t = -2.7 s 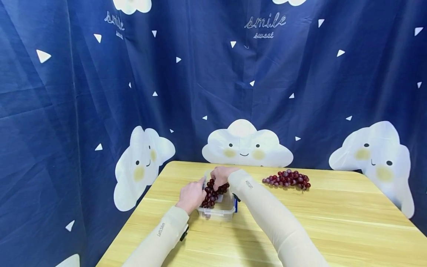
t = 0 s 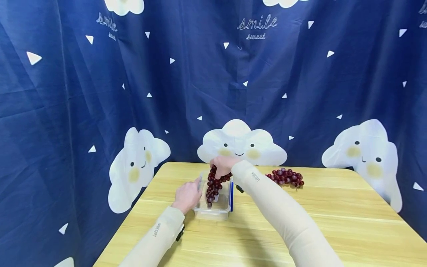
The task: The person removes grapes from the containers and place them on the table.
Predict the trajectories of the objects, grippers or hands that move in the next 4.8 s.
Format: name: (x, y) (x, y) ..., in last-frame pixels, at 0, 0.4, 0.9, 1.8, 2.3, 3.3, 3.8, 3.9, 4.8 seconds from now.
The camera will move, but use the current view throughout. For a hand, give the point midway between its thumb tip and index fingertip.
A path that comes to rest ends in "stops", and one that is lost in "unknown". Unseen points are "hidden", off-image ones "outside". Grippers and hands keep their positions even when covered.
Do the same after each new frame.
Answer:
bunch of dark red grapes: (215, 183) (220, 179) (228, 172) (244, 164) (254, 169) (268, 181) (275, 187) (275, 188) (287, 194)
right hand: (213, 174) (219, 170) (227, 164) (245, 157) (254, 162) (270, 174) (277, 179) (278, 180) (289, 186)

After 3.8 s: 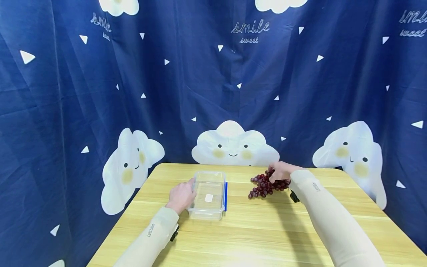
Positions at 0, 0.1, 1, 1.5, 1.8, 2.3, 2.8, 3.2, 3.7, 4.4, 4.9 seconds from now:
bunch of dark red grapes: (268, 186) (268, 187) (279, 193) (281, 194) (282, 194) (283, 195) (281, 196) (280, 197) (281, 196) stops
right hand: (270, 179) (271, 179) (281, 185) (285, 188) (287, 187) (287, 189) (282, 192) (281, 193) (285, 190) (295, 192) (294, 191)

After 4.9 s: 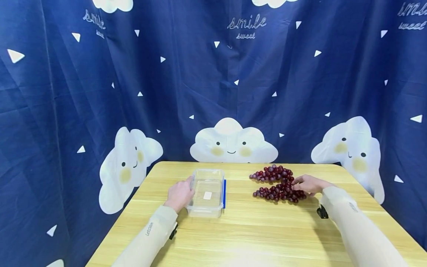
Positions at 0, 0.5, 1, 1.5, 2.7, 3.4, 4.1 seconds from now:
clear plastic container with blue clip: (207, 194) (207, 194) (207, 194) (207, 194) (206, 193) (207, 189) (208, 183)
left hand: (191, 183) (191, 183) (190, 184) (190, 184) (190, 184) (191, 180) (193, 174)
right hand: (293, 188) (293, 188) (287, 180) (262, 175) (221, 184) (220, 182) (221, 176)

